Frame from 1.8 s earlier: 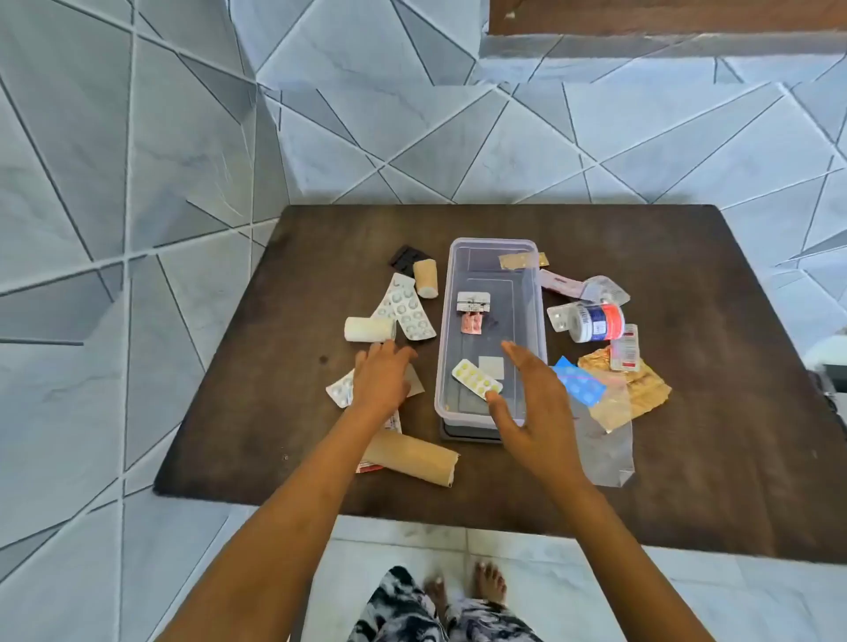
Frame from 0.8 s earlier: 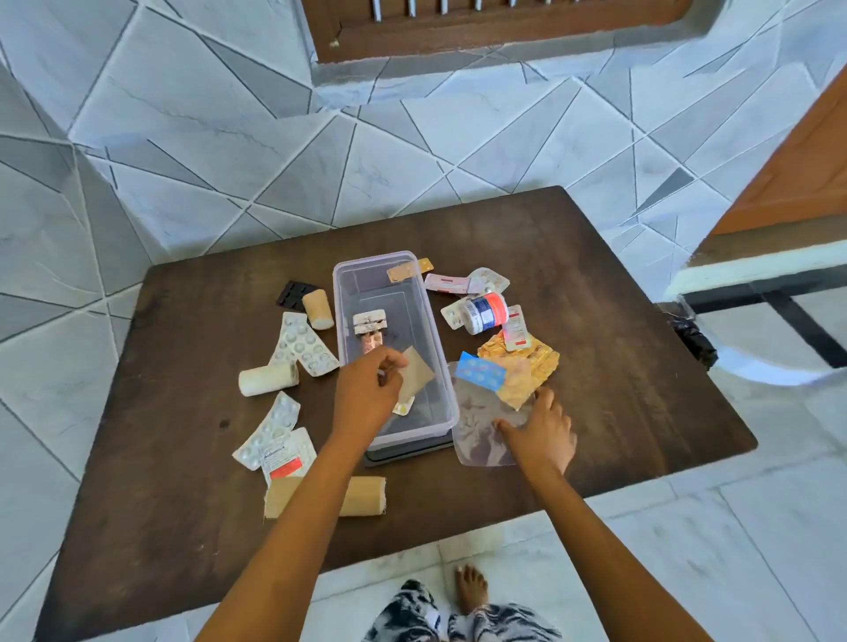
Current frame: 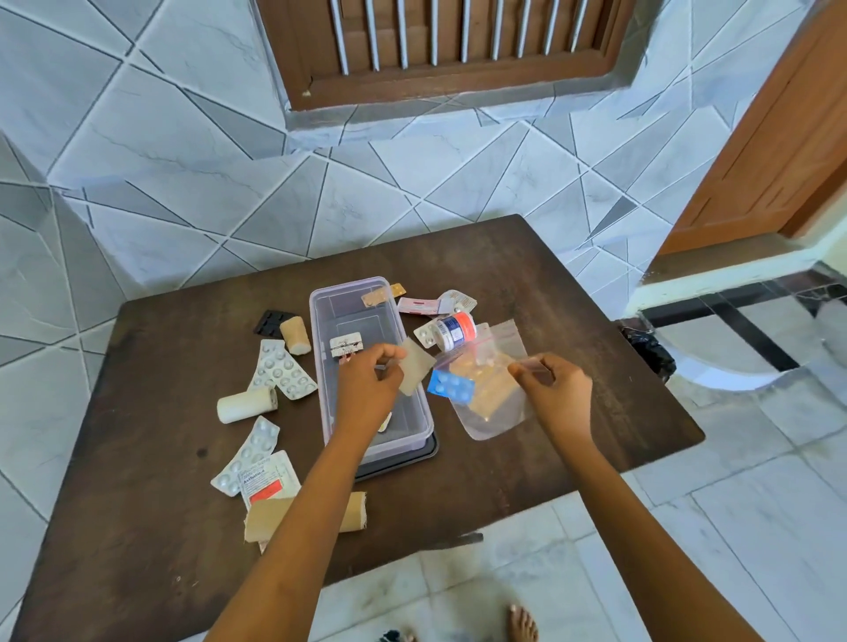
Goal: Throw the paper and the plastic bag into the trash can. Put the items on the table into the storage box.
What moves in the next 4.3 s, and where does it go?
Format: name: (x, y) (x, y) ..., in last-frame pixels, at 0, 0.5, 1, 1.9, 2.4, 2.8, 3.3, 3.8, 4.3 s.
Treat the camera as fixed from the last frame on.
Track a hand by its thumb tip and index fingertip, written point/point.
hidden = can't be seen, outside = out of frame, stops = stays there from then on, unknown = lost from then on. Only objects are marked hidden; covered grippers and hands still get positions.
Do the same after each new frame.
small brown paper piece: (414, 365) (597, 345) (723, 300) (638, 322) (598, 369) (620, 342) hidden hidden hidden
clear plastic bag: (487, 380) (766, 339) outside (687, 291) (625, 352) hidden hidden hidden hidden
left hand: (395, 362)/(401, 352) (583, 347)/(585, 334) (713, 303)/(715, 295) (634, 320)/(633, 321) (605, 376)/(599, 376) (622, 346)/(612, 340) (734, 256)/(707, 246) (777, 285)/(742, 267) (706, 443)/(658, 436)
right hand: (517, 363)/(519, 360) (687, 342)/(685, 341) (810, 308)/(800, 318) (686, 318)/(676, 321) (621, 375)/(614, 367) (645, 344)/(638, 335) (766, 251)/(752, 249) (793, 281)/(768, 255) (715, 399)/(675, 364)

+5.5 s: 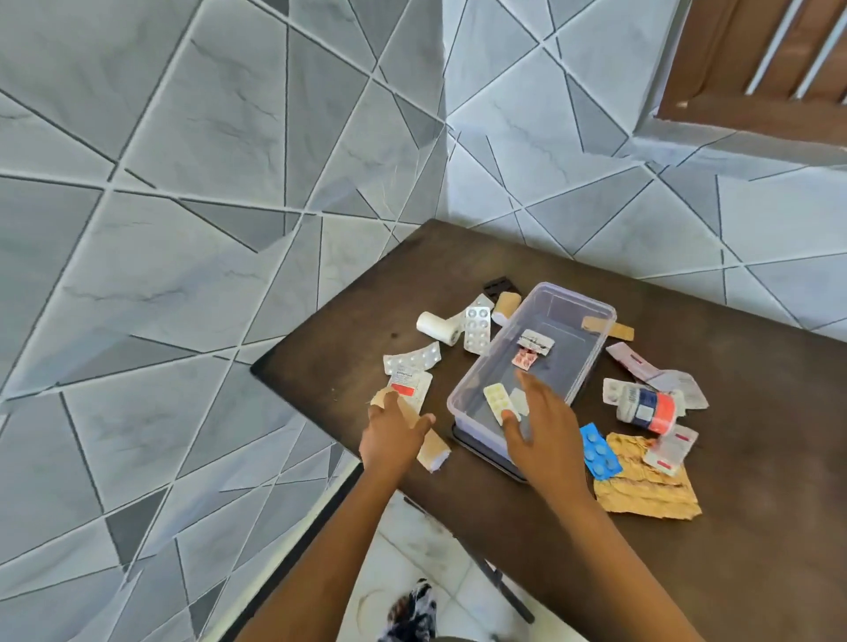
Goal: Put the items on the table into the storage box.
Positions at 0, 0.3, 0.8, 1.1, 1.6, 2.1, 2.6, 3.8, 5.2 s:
long tan bandage roll: (418, 434) (411, 419) (489, 353) (511, 368) (502, 372) (495, 374) (499, 383) (482, 379) (473, 382)
blue, white and orange container: (647, 408) (647, 408) (652, 403) (640, 406) (615, 401) (516, 404) (509, 426) stops
white gauze roll: (438, 327) (438, 327) (438, 327) (438, 327) (438, 327) (438, 327) (438, 327) (438, 327) (516, 381)
blue blister pack: (598, 451) (598, 451) (598, 451) (598, 451) (598, 451) (598, 451) (598, 451) (598, 451) (545, 394)
left hand: (431, 410)/(392, 389) (430, 418)/(403, 381) (500, 359)/(492, 315) (518, 380)/(519, 340) (506, 383)/(526, 354) (499, 378)/(508, 366) (475, 408)/(509, 393) (477, 387)/(495, 397) (536, 365)/(533, 352)
right hand: (505, 409)/(519, 369) (487, 402)/(507, 368) (603, 405)/(640, 378) (634, 413)/(661, 390) (588, 398)/(629, 371) (510, 412)/(523, 376) (500, 417)/(524, 413) (487, 435)/(505, 389) (547, 377)/(556, 364)

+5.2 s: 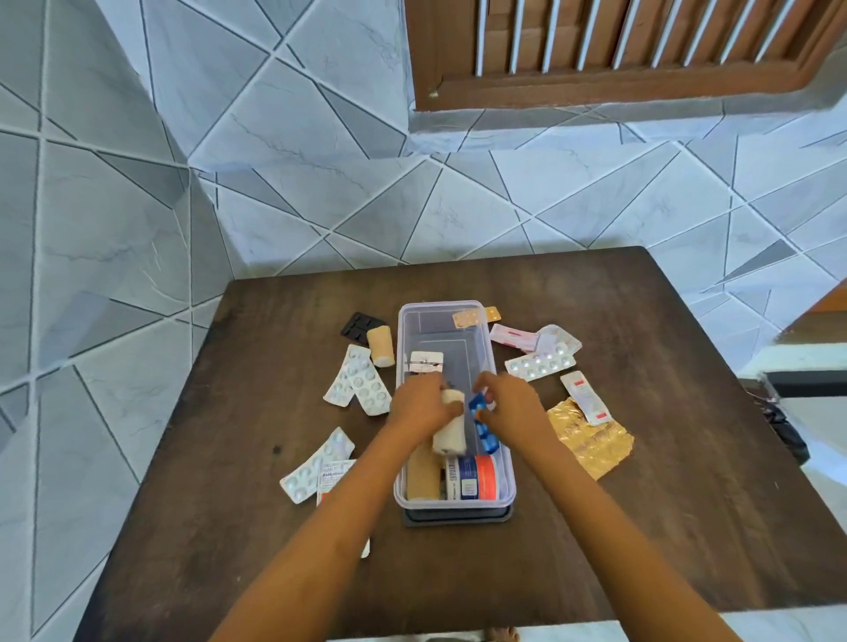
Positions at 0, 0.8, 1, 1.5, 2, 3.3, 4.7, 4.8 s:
curved silver blister pack: (316, 466) (316, 466) (316, 466) (316, 466) (325, 456) (427, 352) (423, 382) (423, 382)
large silver pill pack with red label: (336, 484) (336, 484) (336, 484) (336, 484) (313, 533) (457, 359) (451, 370) (451, 370)
small tan bandage roll: (381, 345) (381, 345) (381, 345) (381, 345) (381, 345) (381, 345) (386, 335) (384, 322)
pink pill strip: (513, 338) (513, 338) (513, 338) (513, 338) (513, 338) (513, 338) (498, 332) (500, 325)
left hand: (462, 399)/(447, 385) (463, 442)/(458, 402) (438, 427)/(444, 404) (380, 424)/(388, 416) (309, 480)/(299, 469) (430, 371)/(425, 371) (392, 336)/(377, 322) (390, 328)/(376, 309)
right hand: (478, 405)/(476, 386) (467, 427)/(473, 403) (471, 427)/(465, 389) (456, 439)/(459, 427) (344, 527)/(347, 446) (457, 348)/(456, 319) (511, 336)/(507, 335) (517, 329)/(511, 329)

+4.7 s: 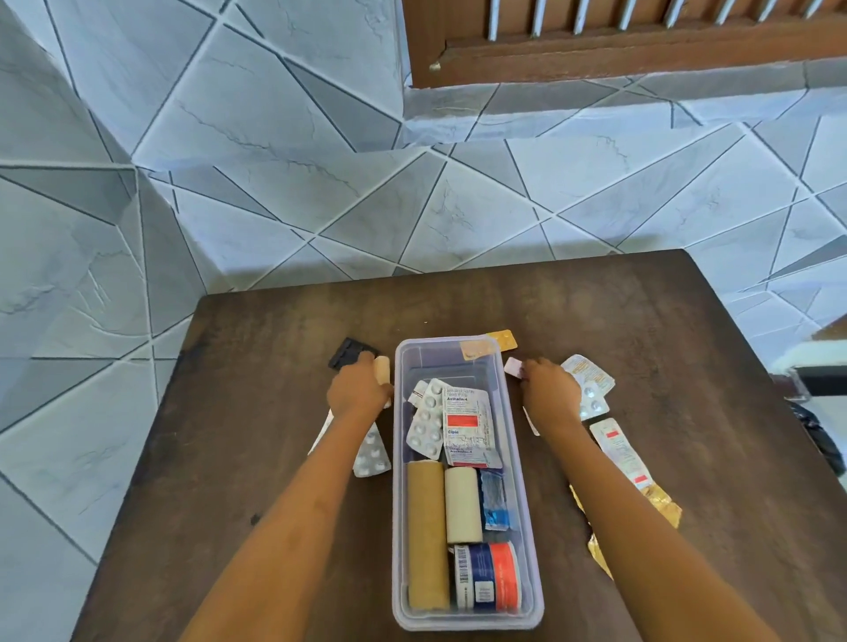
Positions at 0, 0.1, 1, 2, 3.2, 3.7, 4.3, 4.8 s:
small tan bandage roll: (381, 371) (379, 357) hidden (425, 380) stops
pink pill strip: (515, 367) (518, 360) hidden (473, 384) (477, 406) (477, 406) hidden hidden
white blister pack: (371, 451) (371, 451) (371, 451) hidden (379, 419) (381, 419) (447, 394) (467, 406)
silver blister pack: (582, 408) (582, 408) (582, 408) (582, 408) (541, 436) (555, 446) (485, 419) (492, 417)
left hand: (388, 378)/(371, 357) (385, 370)/(368, 343) (428, 378)/(428, 370) (403, 379)/(409, 368) (380, 433)/(359, 417) (377, 428)/(370, 429) (445, 393)/(428, 363) (460, 409)/(453, 391)
right hand: (531, 375)/(525, 370) (538, 368)/(531, 365) (445, 421)/(450, 378) (451, 432)/(452, 388) (546, 436)/(544, 397) (554, 445)/(549, 410) (484, 400)/(484, 362) (478, 427)/(485, 384)

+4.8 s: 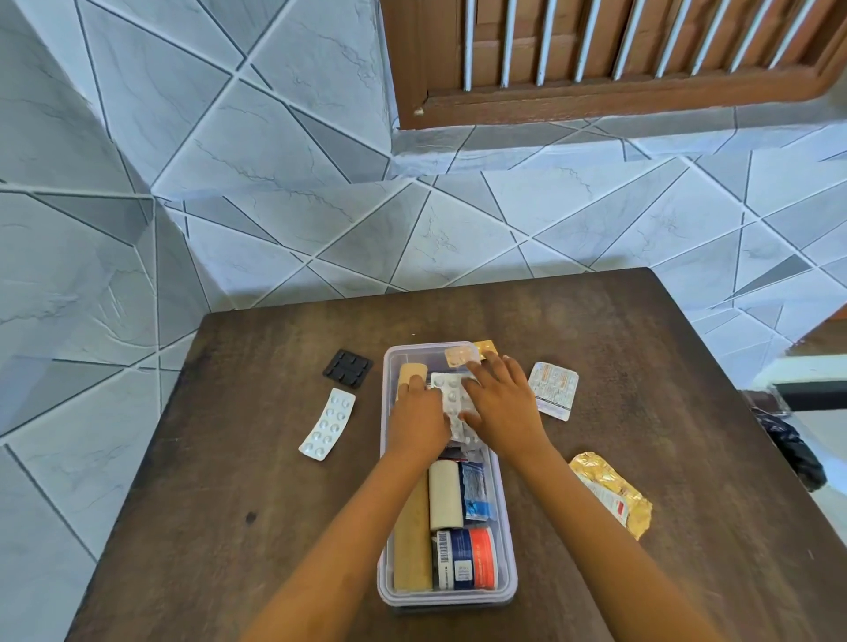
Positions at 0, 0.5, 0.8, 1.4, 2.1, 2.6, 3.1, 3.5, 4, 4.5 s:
long white blister pack: (327, 424) (327, 424) (327, 424) (340, 420) (389, 408) (409, 492) (418, 478) (411, 498) stops
wide silver pill pack: (552, 389) (552, 389) (552, 389) (516, 409) (482, 423) (451, 482) (460, 480) (465, 486) stops
narrow pill strip with red marks: (606, 500) (606, 500) (606, 500) (606, 500) (606, 500) (606, 500) (606, 500) (606, 500) (604, 498) (466, 386)
large gold blister pack: (617, 492) (617, 492) (617, 492) (617, 492) (617, 492) (617, 492) (617, 492) (617, 492) (599, 521) (570, 410)
left hand: (442, 406)/(437, 392) (445, 431)/(448, 403) (355, 393)/(365, 383) (350, 444)/(327, 411) (373, 404)/(377, 396) (385, 489)/(393, 462) (412, 512)/(413, 495) (508, 458)/(512, 447) (581, 498)/(591, 471) (460, 386)/(465, 385)
right hand: (458, 421)/(465, 383) (448, 428)/(452, 383) (513, 403)/(519, 367) (504, 428)/(526, 401) (491, 430)/(505, 408) (489, 531)/(481, 507) (463, 533)/(451, 486) (603, 520)/(611, 482) (606, 544)/(635, 477) (615, 396)/(610, 385)

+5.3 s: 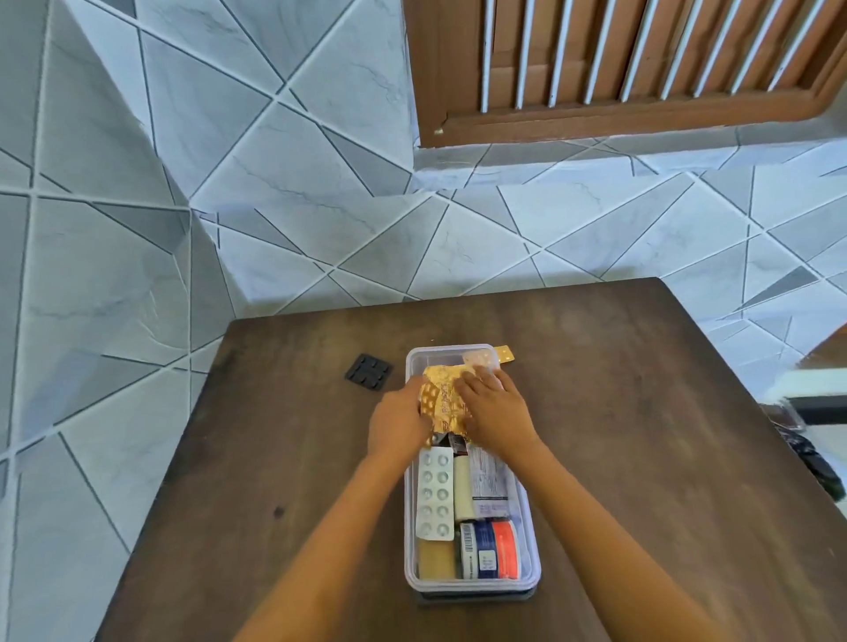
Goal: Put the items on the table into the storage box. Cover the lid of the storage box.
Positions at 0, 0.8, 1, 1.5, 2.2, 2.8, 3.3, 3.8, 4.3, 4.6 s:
black blister pack: (368, 372) (368, 372) (368, 372) (381, 370) (377, 362) (458, 415) stops
small orange blister strip: (488, 356) (488, 356) (488, 356) (490, 354) (517, 328) (479, 380) (485, 396) stops
clear plastic storage box: (466, 466) (466, 466) (466, 466) (466, 466) (466, 466) (466, 466) (466, 466) (466, 465) (371, 474) (355, 516)
left hand: (422, 411)/(430, 376) (456, 418)/(475, 418) (446, 398)/(457, 395) (371, 384)/(384, 356) (372, 350)/(365, 356) (432, 398)/(442, 372) (423, 394)/(427, 374) (419, 469)/(399, 437) (332, 475)/(328, 463) (302, 528)/(307, 515)
right hand: (465, 420)/(460, 385) (503, 421)/(505, 381) (498, 407)/(501, 379) (490, 353)/(492, 337) (519, 327)/(525, 312) (480, 408)/(475, 370) (489, 410)/(494, 367) (509, 480)/(519, 437) (433, 503)/(421, 461) (408, 531)/(396, 495)

